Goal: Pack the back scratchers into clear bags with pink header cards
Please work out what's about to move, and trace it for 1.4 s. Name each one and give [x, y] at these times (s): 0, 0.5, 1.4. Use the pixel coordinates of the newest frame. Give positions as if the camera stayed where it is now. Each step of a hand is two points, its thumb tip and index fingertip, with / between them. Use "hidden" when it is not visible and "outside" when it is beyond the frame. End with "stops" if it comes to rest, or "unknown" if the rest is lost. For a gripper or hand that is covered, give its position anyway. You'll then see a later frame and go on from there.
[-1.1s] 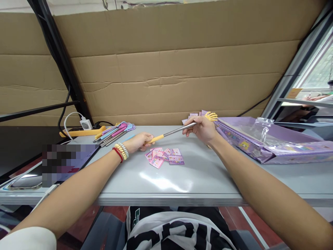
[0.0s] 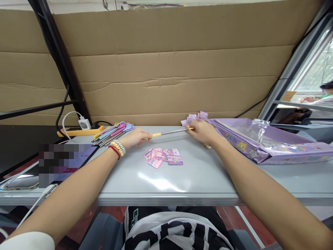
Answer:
yellow telescopic back scratcher: [174, 131] [173, 137] [174, 139]
left hand: [154, 135]/[150, 143] [156, 139]/[141, 143] [163, 139]/[148, 146]
right hand: [187, 130]/[191, 133] [184, 137]/[190, 139] [181, 139]/[188, 144]

